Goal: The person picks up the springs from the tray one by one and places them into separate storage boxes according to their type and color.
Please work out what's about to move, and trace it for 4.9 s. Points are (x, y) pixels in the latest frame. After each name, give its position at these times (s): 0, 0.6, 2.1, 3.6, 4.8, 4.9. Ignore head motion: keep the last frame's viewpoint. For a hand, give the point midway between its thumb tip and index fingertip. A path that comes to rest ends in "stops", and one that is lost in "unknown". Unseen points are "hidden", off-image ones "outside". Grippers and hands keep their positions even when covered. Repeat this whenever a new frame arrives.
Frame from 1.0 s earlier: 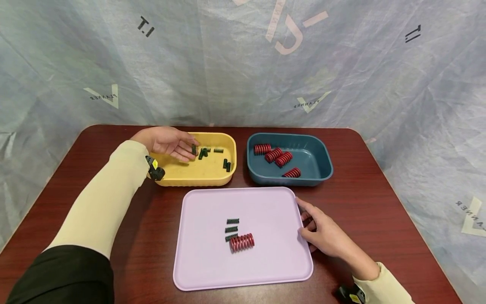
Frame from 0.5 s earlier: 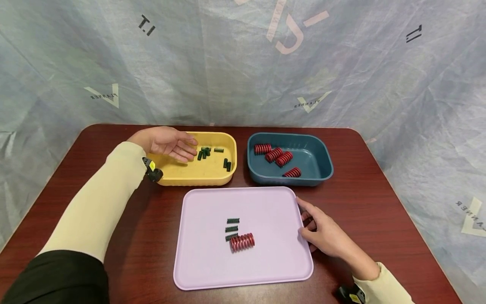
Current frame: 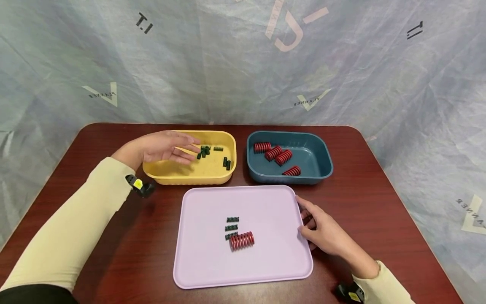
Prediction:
small dark green spring: (233, 220) (233, 220) hidden (221, 177) (196, 139) (196, 138)
left hand: (195, 143) (222, 180) (232, 205) (222, 172) (197, 135) (197, 133)

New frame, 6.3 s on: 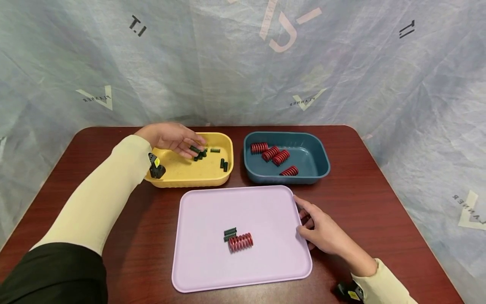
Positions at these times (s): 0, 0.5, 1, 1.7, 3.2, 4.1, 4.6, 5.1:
small dark green spring: (230, 231) (230, 231) (230, 231) (230, 231) (230, 231) (229, 205) stops
left hand: (202, 142) (201, 141) (201, 141) (225, 183) (238, 221) (235, 209) (237, 206) (236, 201)

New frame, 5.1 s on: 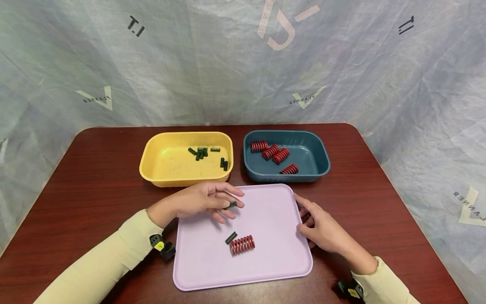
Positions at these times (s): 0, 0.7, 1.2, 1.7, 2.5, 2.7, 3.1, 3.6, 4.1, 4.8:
small dark green spring: (232, 205) (215, 170) (201, 154) (199, 149) (197, 144) (195, 150) (195, 155) (202, 159) stops
left hand: (236, 200) (219, 164) (205, 146) (201, 139) (203, 136) (202, 141) (202, 145) (200, 142) (203, 145) (229, 197)

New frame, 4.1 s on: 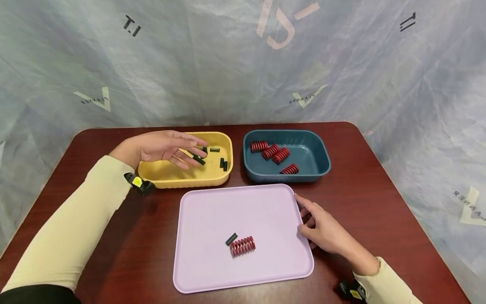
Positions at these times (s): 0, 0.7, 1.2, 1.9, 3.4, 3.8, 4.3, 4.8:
small dark green spring: (231, 239) (231, 239) (231, 239) (232, 238) (228, 209) (226, 200) (208, 163) (197, 148)
left hand: (201, 146) (227, 200) (232, 216) (237, 222) (234, 202) (230, 194) (211, 160) (199, 143)

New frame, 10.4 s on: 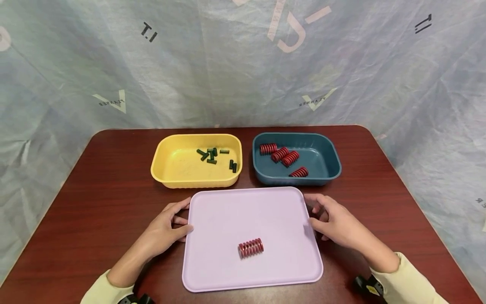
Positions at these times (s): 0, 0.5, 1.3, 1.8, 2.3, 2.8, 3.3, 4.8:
large red spring: (251, 248) (251, 248) (251, 248) (250, 248) (256, 235) (276, 191) (292, 146) hidden
right hand: (305, 210) (280, 210) (254, 244) (251, 249) (257, 234) (279, 190) (296, 144) unknown

